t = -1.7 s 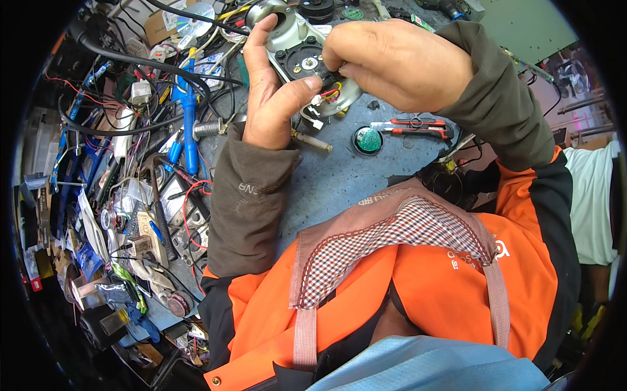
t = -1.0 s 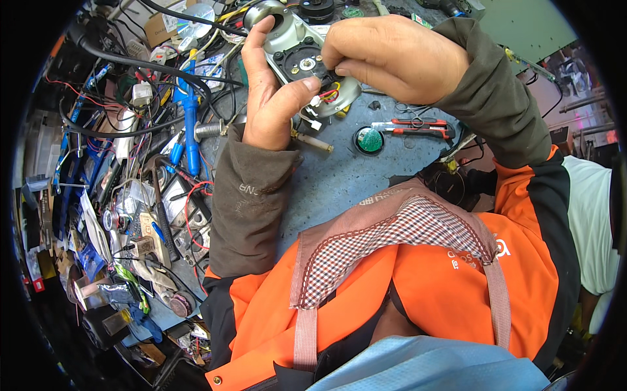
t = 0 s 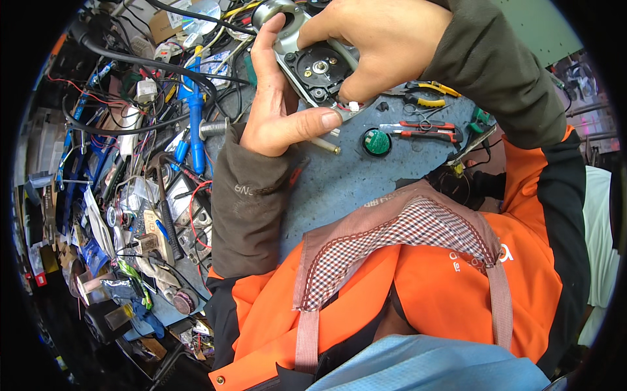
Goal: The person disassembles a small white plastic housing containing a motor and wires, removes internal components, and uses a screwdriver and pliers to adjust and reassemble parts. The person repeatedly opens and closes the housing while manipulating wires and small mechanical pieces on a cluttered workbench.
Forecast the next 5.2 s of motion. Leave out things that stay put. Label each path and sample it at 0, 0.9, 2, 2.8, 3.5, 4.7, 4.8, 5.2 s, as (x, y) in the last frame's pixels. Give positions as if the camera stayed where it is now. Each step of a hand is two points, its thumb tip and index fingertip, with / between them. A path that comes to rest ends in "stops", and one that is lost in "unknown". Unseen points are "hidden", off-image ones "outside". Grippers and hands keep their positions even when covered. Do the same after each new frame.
white plastic housing: (306, 65) (308, 78) (332, 92) (321, 90) (320, 94) (345, 100) stops
motor with black mount and wires: (319, 68) (328, 43) (379, 50) (388, 57) stops
metal forceps: (424, 119) (424, 119) (424, 119) (424, 119) (424, 119) (404, 115) (393, 113) (383, 119)
left hand: (342, 114)/(285, 15) (340, 115)/(287, 14) (356, 166)/(278, 39) (341, 149)/(252, 43) (346, 150)/(251, 42) (374, 173)/(285, 41) (376, 175)/(288, 39) (378, 178)/(288, 45)
right hand: (345, 87)/(307, 50) (363, 74)/(323, 20) (389, 37)/(392, 54) (403, 53)/(395, 48) (452, 102)/(443, 94) (425, 152)/(403, 87) (400, 151)/(380, 89) (397, 148)/(373, 90)

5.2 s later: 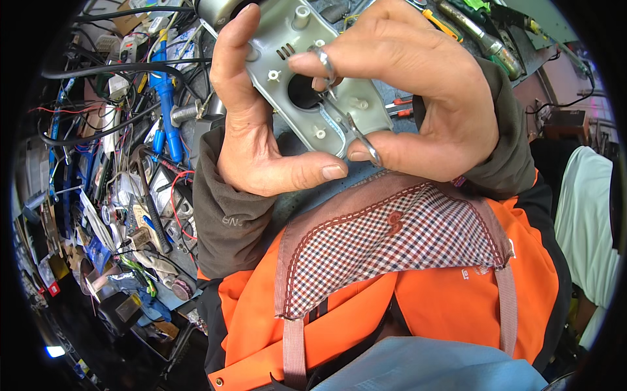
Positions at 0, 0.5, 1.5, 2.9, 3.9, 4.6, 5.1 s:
white plastic housing: (298, 75) (298, 74) (287, 67) (297, 67) (331, 95) (284, 128) (286, 111)
metal forceps: (338, 106) (344, 104) (339, 123) (493, 10) (516, 94) (360, 6) hidden
dark gray foam strip: (303, 18) (303, 18) (303, 18) (303, 18) (303, 18) (303, 18) (331, 23)
left hand: (349, 174)/(226, 18) (351, 174)/(218, 19) (338, 165)/(206, 20) (342, 173)/(214, 13) (367, 201)/(275, 40) (333, 229)/(196, 110) (351, 206)/(210, 76)
right hand: (374, 135)/(324, 61) (374, 126)/(328, 57) (388, 129)/(333, 110) unknown

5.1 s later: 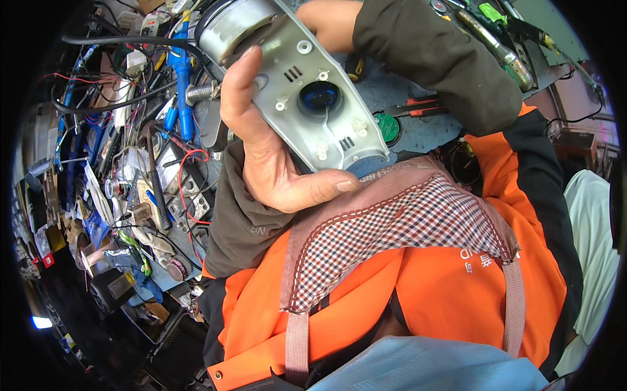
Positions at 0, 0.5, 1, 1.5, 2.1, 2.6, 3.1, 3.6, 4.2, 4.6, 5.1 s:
white plastic housing: (306, 88) (305, 91) (326, 82) (327, 78) (331, 73) (329, 71) (318, 64) (332, 72) (334, 68) (341, 68) (325, 76)
dark gray foam strip: (366, 17) (408, 34) (465, 70) (371, 97) hidden hidden hidden (350, 104) (338, 110) (330, 114) (319, 120)
left hand: (358, 190)/(236, 48) (357, 192)/(239, 48) (372, 193)/(277, 26) (378, 186)/(266, 23) (387, 175)/(301, 20) (362, 164)/(296, 21) (351, 155)/(297, 26) (354, 152)/(293, 11) (354, 153)/(310, 17) (368, 153)/(334, 18) (355, 153)/(305, 12)
right hand: (311, 47)/(290, 49) (309, 14)/(295, 7) (495, 86)/(518, 41) (427, 117)/(403, 92) (382, 113)/(361, 96) (364, 130)/(367, 118) (354, 123)/(352, 110) (421, 150)/(374, 114) (398, 163)/(386, 127) (415, 154)/(374, 109) (452, 114)/(402, 81)

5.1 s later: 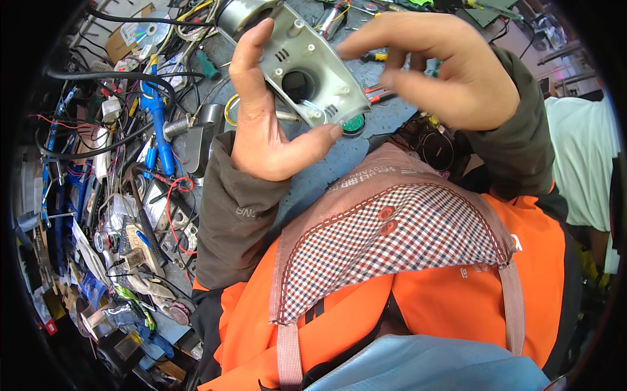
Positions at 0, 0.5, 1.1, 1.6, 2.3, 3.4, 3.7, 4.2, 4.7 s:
white plastic housing: (292, 66) (285, 60) (277, 57) (281, 56) (288, 57) (294, 56) (287, 55) (286, 55) (265, 55)
dark gray foam strip: (296, 83) (295, 68) (301, 60) (298, 62) (298, 63) hidden hidden hidden hidden
yellow-handled needle-nose pliers: (372, 57) (372, 57) (367, 58) (370, 47) (433, 10) (333, 80) (320, 78) (314, 85) (308, 91)
left hand: (331, 129)/(268, 20) (327, 130)/(230, 23) (327, 118)/(197, 38) (331, 132)/(202, 40) (340, 138)/(227, 27) (362, 150)/(262, 30) (359, 140)/(255, 29) (361, 151)/(245, 36) (335, 151)/(230, 35)
right hand: (401, 70)/(353, 53) (384, 49)/(371, 40) (387, 66)/(384, 54) (390, 55)/(386, 48) (490, 4)/outside (356, 119)/(357, 94) (330, 116)/(333, 97) (326, 119)/(330, 103) (302, 98)/(311, 83)

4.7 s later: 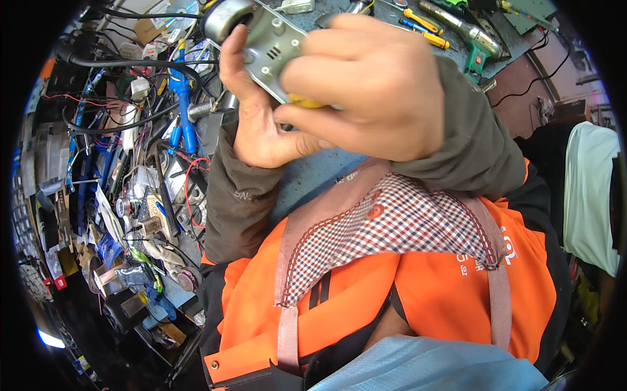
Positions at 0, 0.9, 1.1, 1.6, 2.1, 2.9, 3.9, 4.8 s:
white plastic housing: (271, 57) (293, 55) (296, 51) (299, 53) (294, 52) (255, 43) (276, 43) (284, 47)
yellow-handled needle-nose pliers: (304, 98) (358, 72) (331, 84) (326, 88) (321, 92) (437, 35) hidden hidden
left hand: (338, 152)/(239, 36) (360, 136)/(236, 32) (366, 142)/(255, 21) (366, 151)/(269, 24) (357, 143)/(255, 26) (242, 73)/(196, 25) (294, 82)/(215, 16) (340, 109)/(255, 7)
right hand: (301, 103)/(306, 91) (363, 113)/(356, 48) (341, 114)/(331, 78) (322, 112)/(327, 91) (327, 106)/(340, 82) (444, 35)/(448, 31) (378, 46)/(376, 43) (325, 43)/(326, 36)

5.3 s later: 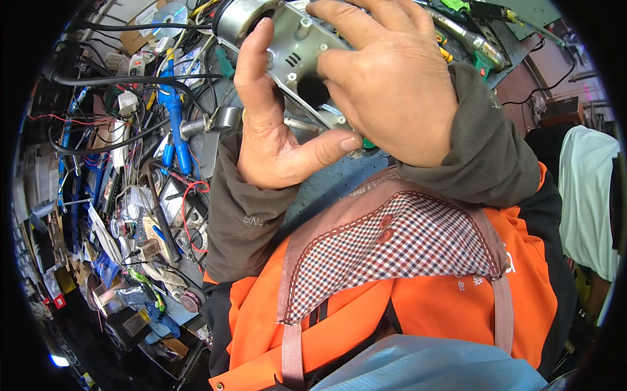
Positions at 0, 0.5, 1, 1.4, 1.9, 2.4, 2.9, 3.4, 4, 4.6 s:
white plastic housing: (299, 66) (295, 68) (291, 67) (286, 68) (298, 74) (288, 68) (285, 69) (292, 67) (303, 70) (291, 74)
yellow-handled needle-nose pliers: hidden (424, 57) (419, 60) (414, 59) (461, 25) (350, 72) (346, 73) (361, 81) (347, 61) (363, 52)
left hand: (356, 147)/(258, 22) (331, 140)/(212, 35) (322, 136)/(202, 41) (327, 137)/(202, 41) (337, 148)/(223, 36) (372, 143)/(272, 7) (352, 156)/(249, 22) (348, 164)/(237, 28) (350, 171)/(250, 23) (350, 172)/(245, 35)
right hand: (337, 75)/(341, 56) (435, 38)/(428, 28) (441, 72)/(416, 66) (425, 71)/(407, 41) unknown

